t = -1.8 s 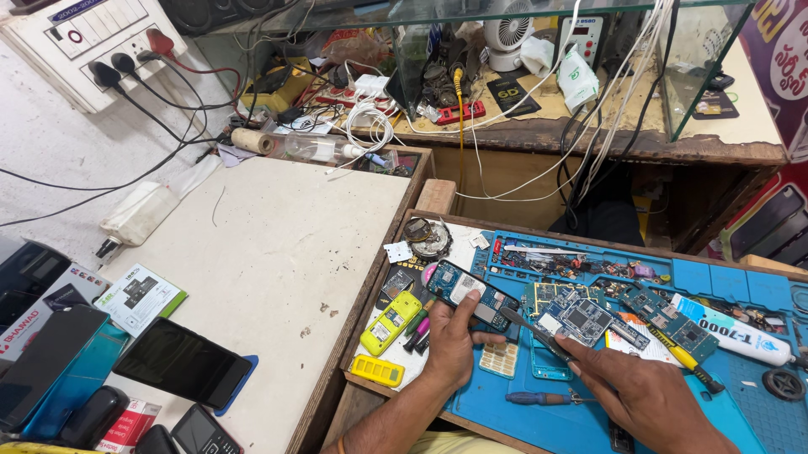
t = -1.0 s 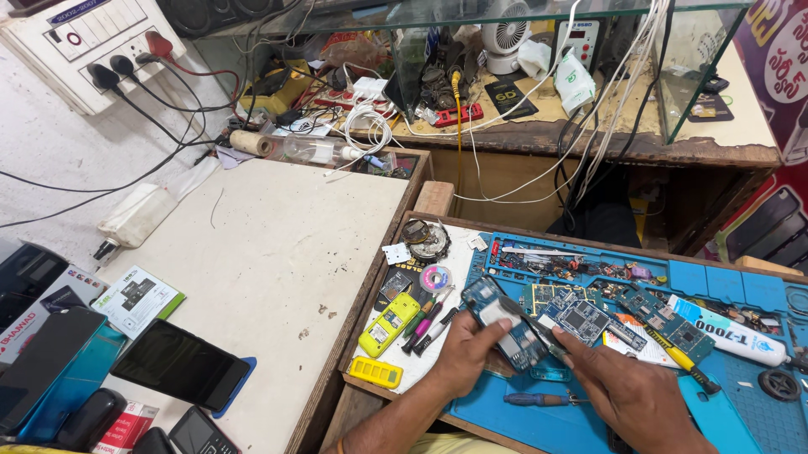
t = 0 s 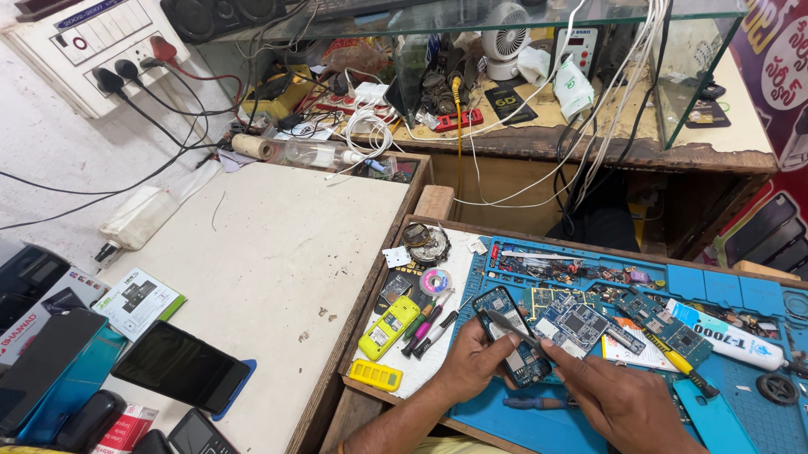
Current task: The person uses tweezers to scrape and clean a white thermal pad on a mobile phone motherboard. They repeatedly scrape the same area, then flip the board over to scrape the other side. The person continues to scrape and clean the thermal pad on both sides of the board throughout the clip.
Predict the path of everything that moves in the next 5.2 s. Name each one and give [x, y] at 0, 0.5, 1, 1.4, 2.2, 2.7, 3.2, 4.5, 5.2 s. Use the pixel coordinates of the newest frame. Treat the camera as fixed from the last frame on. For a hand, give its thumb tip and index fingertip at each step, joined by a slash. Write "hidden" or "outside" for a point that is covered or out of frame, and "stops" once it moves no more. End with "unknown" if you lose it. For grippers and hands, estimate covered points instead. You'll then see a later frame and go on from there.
opened phone with exposed motherboard: [511, 337] [511, 338] [512, 347] [512, 347] [503, 338] [511, 348] [511, 342] [520, 350] [481, 313]
slim gray brush-like scraping tool: [535, 343] [534, 345] [549, 333] [546, 336] [549, 339] [548, 345] [552, 330] [540, 337] [568, 333]
left hand: [515, 336]/[525, 323] [512, 339]/[520, 306] [517, 348]/[522, 329] [516, 353]/[515, 306] [510, 337]/[513, 311] [520, 348]/[524, 329] [516, 346]/[518, 320] [526, 357]/[528, 334] [486, 312]/[486, 294]
right hand: [566, 386]/[545, 336] [566, 391]/[544, 339] [572, 371]/[562, 327] [574, 380]/[561, 340] [575, 381]/[560, 336] [568, 384]/[559, 342] [577, 373]/[566, 328] [568, 382]/[553, 335] [582, 371]/[572, 330]

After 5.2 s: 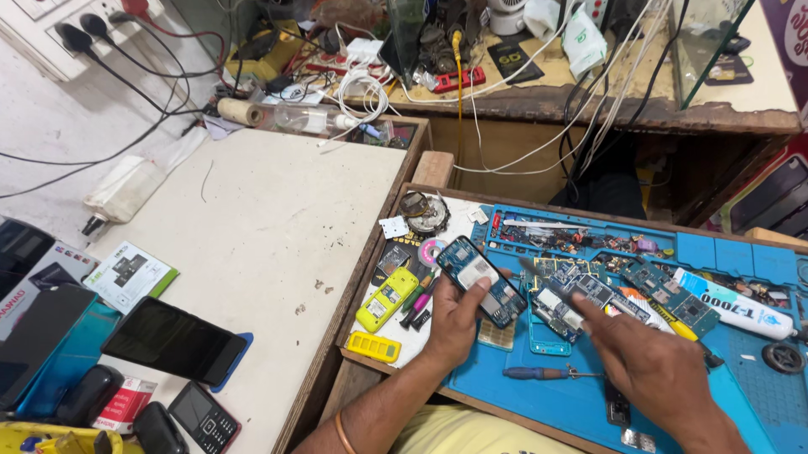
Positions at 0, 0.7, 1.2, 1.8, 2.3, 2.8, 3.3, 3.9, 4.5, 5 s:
opened phone with exposed motherboard: [481, 281] [475, 273] [494, 295] [501, 299] [499, 297] [493, 296] [496, 299] [488, 293] [493, 296] [519, 323]
slim gray brush-like scraping tool: [571, 300] [565, 313] [568, 332] [562, 329] [578, 324] [577, 325] [581, 318] [560, 333] [597, 302] [562, 301]
left hand: [486, 280]/[487, 261] [478, 274]/[475, 262] [497, 294]/[501, 274] [505, 298]/[511, 277] [502, 298]/[509, 279] [496, 291]/[500, 272] [500, 294]/[506, 276] [489, 285]/[500, 266] [496, 292]/[502, 272] [524, 328]/[531, 305]
right hand: [584, 337]/[575, 297] [611, 348]/[584, 311] [601, 353]/[569, 327] [597, 351]/[563, 325] [603, 345]/[574, 324] [611, 344]/[579, 323] [610, 343]/[589, 318] [590, 354]/[559, 327] [618, 325]/[610, 297] [592, 334]/[576, 302]

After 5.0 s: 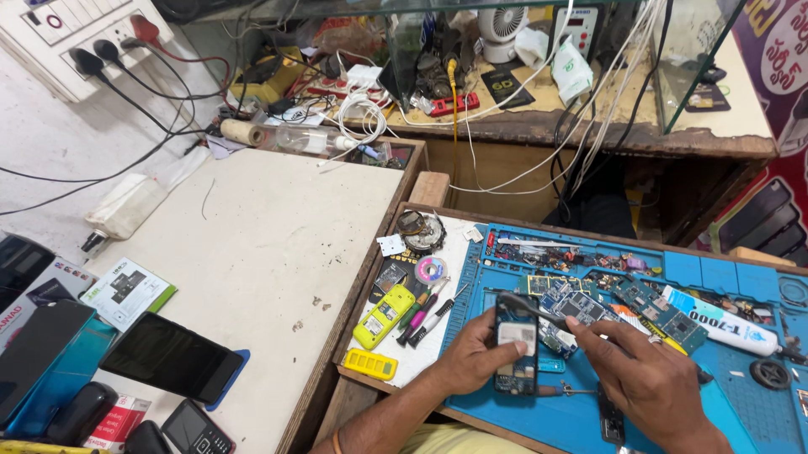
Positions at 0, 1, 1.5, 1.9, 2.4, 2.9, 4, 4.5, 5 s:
opened phone with exposed motherboard: [516, 343] [507, 331] [509, 332] [508, 333] [512, 335] [508, 329] [480, 298] [483, 302] [498, 320]
slim gray brush-like scraping tool: [558, 322] [566, 313] [565, 315] [548, 336] [567, 317] [561, 321] [556, 331] [556, 345] [554, 355]
left hand: [522, 348]/[528, 325] [513, 334]/[518, 314] [515, 333]/[519, 312] [514, 333]/[518, 318] [516, 337]/[523, 318] [512, 331]/[517, 312] [481, 294]/[482, 285] [486, 299]/[489, 284] [502, 316]/[511, 303]
right hand: [588, 354]/[572, 323] [590, 352]/[582, 317] [590, 351]/[576, 308] [581, 372]/[554, 327] [596, 352]/[580, 314] [591, 357]/[572, 319] [589, 369]/[564, 327] [587, 376]/[551, 337] [597, 381]/[565, 352]

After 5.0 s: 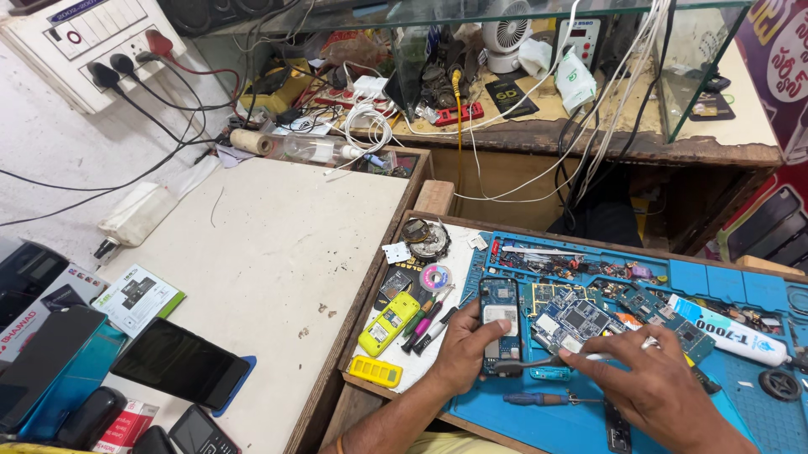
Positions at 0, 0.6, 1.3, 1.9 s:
right hand: [601, 387]/[569, 357] [601, 383]/[571, 355] [579, 388]/[550, 359] [605, 378]/[579, 354]

